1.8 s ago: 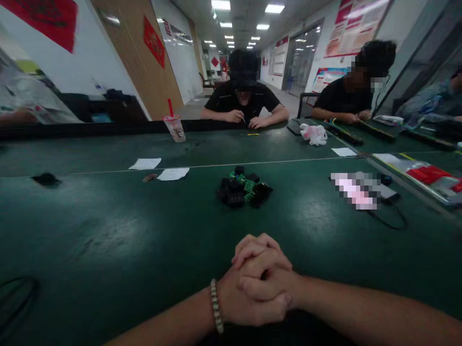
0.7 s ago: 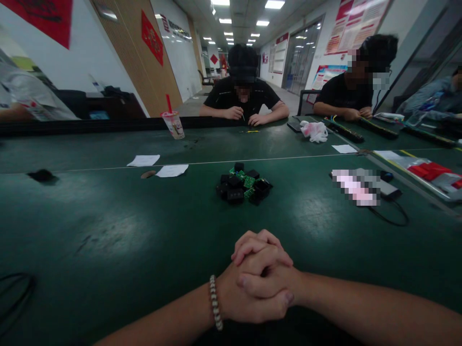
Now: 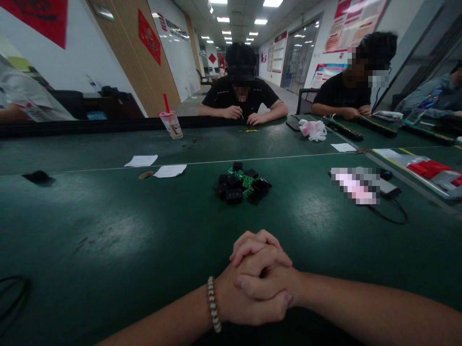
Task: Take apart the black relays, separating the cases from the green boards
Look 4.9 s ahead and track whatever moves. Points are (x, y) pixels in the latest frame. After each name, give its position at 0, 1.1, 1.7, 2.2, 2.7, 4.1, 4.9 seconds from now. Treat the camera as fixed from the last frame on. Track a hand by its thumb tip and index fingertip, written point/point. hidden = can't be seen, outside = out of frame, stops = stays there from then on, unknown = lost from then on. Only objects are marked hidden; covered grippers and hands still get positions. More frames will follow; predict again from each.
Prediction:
black relay case: (261, 185) (261, 185) (261, 185) (261, 185) (276, 202) (262, 231) (260, 281)
left hand: (277, 305)/(289, 270) (277, 306)/(288, 269) (276, 306)/(289, 269) (278, 312)/(287, 267) (276, 276)/(280, 239) (253, 249)/(244, 227) (250, 290)/(249, 262)
right hand: (240, 295)/(233, 273) (240, 297)/(232, 274) (239, 295)/(233, 274) (239, 296)/(230, 266) (266, 204)/(261, 196) (270, 232)/(266, 229) (269, 293)/(264, 267)

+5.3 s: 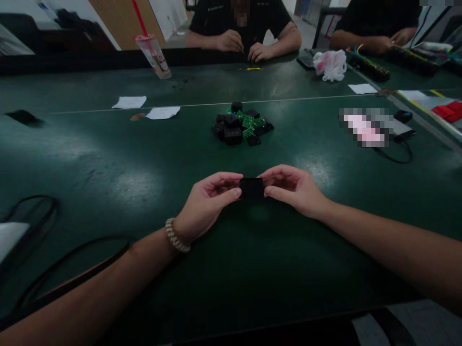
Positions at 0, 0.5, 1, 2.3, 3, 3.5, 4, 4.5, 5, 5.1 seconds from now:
left hand: (245, 194)/(243, 180) (246, 195)/(244, 181) (246, 192)/(246, 180) (248, 193)/(245, 183) (247, 193)/(244, 181) (247, 194)/(245, 181) (248, 198)/(245, 184) (247, 203)/(242, 187) stops
right hand: (262, 194)/(260, 180) (262, 191)/(263, 184) (264, 190)/(266, 186) (264, 190)/(263, 181) (263, 197)/(259, 182) (264, 203)/(262, 183) (264, 206)/(258, 183) stops

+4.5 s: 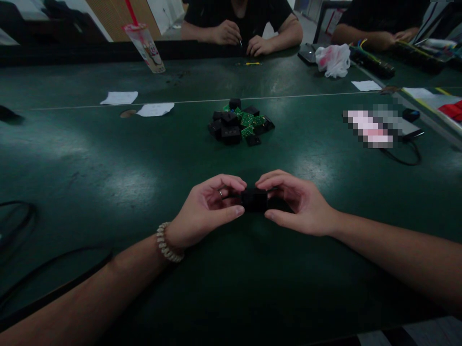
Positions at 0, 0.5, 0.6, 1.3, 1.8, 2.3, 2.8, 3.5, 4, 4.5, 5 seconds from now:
left hand: (248, 213)/(241, 194) (249, 213)/(243, 194) (249, 213)/(243, 195) (246, 204)/(243, 189) (247, 200)/(243, 191) (245, 195)/(245, 188) (259, 229)/(251, 186) (255, 225)/(251, 191) (254, 222)/(253, 188) stops
right hand: (266, 219)/(259, 192) (265, 219)/(259, 196) (265, 219)/(259, 196) (265, 222)/(259, 196) (265, 223)/(265, 202) (264, 217)/(263, 189) (262, 224)/(264, 190) (261, 229)/(263, 193) (262, 227)/(259, 185) (262, 226)/(259, 189) (263, 226)/(259, 190)

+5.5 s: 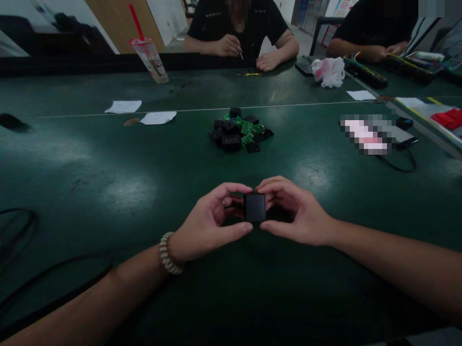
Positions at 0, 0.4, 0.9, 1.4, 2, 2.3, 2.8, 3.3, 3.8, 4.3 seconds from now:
left hand: (254, 230)/(253, 194) (248, 210)/(251, 192) (247, 208)/(248, 195) (247, 206)/(247, 194) (251, 214)/(252, 190) (252, 217)/(248, 194) (252, 221)/(246, 195) (252, 223)/(246, 196) stops
right hand: (262, 233)/(258, 196) (263, 233)/(258, 198) (263, 232)/(255, 200) (263, 226)/(261, 188) (268, 209)/(269, 189) (268, 209)/(266, 186) (268, 210)/(260, 189) (267, 209)/(261, 191) (267, 211)/(260, 191) (265, 218)/(260, 194)

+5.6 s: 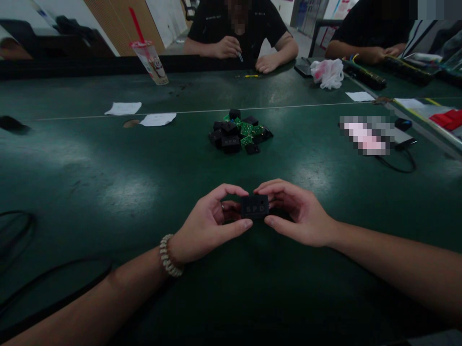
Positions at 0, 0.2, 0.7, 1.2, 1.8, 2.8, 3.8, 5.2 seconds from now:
left hand: (253, 226)/(248, 197) (253, 225)/(247, 198) (253, 226)/(246, 198) (253, 226)/(246, 198) (252, 226)/(247, 197) (249, 215)/(246, 196) (245, 205)/(246, 197) (242, 204)/(245, 198)

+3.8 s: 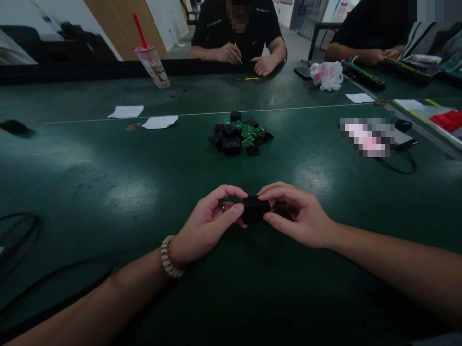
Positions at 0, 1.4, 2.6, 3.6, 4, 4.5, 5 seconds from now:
left hand: (247, 206)/(247, 199) (243, 206)/(246, 199) (242, 205)/(246, 198) (242, 206)/(246, 196) (244, 208)/(247, 195) (246, 207)/(247, 194) (256, 230)/(252, 189)

